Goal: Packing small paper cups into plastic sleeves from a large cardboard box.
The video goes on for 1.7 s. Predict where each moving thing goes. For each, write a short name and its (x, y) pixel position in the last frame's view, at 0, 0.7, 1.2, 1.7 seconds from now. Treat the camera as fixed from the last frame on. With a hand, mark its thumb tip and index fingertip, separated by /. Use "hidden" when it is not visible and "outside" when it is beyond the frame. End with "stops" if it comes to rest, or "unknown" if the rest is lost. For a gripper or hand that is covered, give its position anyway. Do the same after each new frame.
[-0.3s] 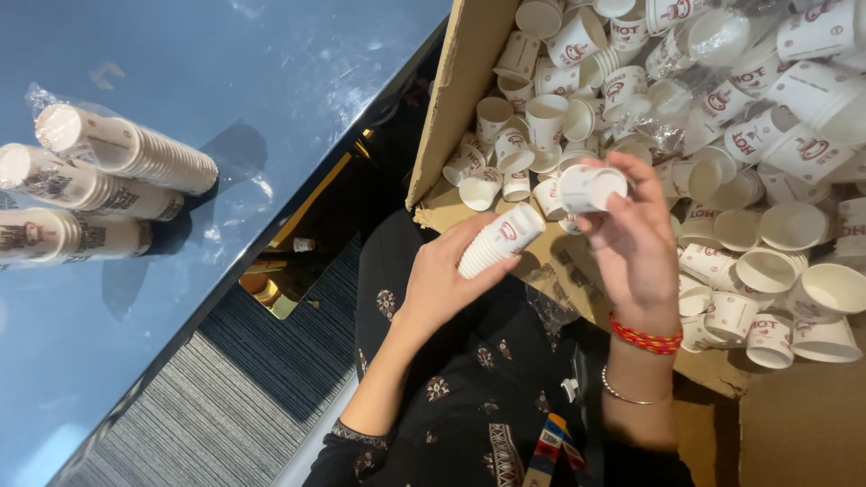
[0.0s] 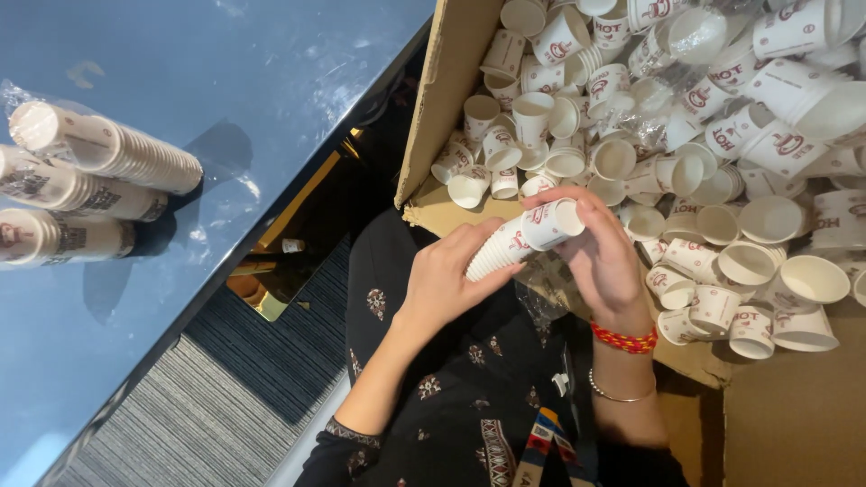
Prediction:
stack of nested white paper cups: (498, 250) (455, 244) (470, 251) (277, 245)
small white paper cup with red print: (552, 223) (470, 202) (490, 220) hidden
small white paper cup with red print: hidden hidden (509, 179) (282, 220)
left hand: (518, 269)/(501, 225) (464, 235)/(457, 204) (479, 243)/(481, 222) (277, 277)/(277, 207)
right hand: (585, 203)/(550, 194) (493, 200)/(483, 168) (524, 204)/(522, 148) (306, 274)/(282, 184)

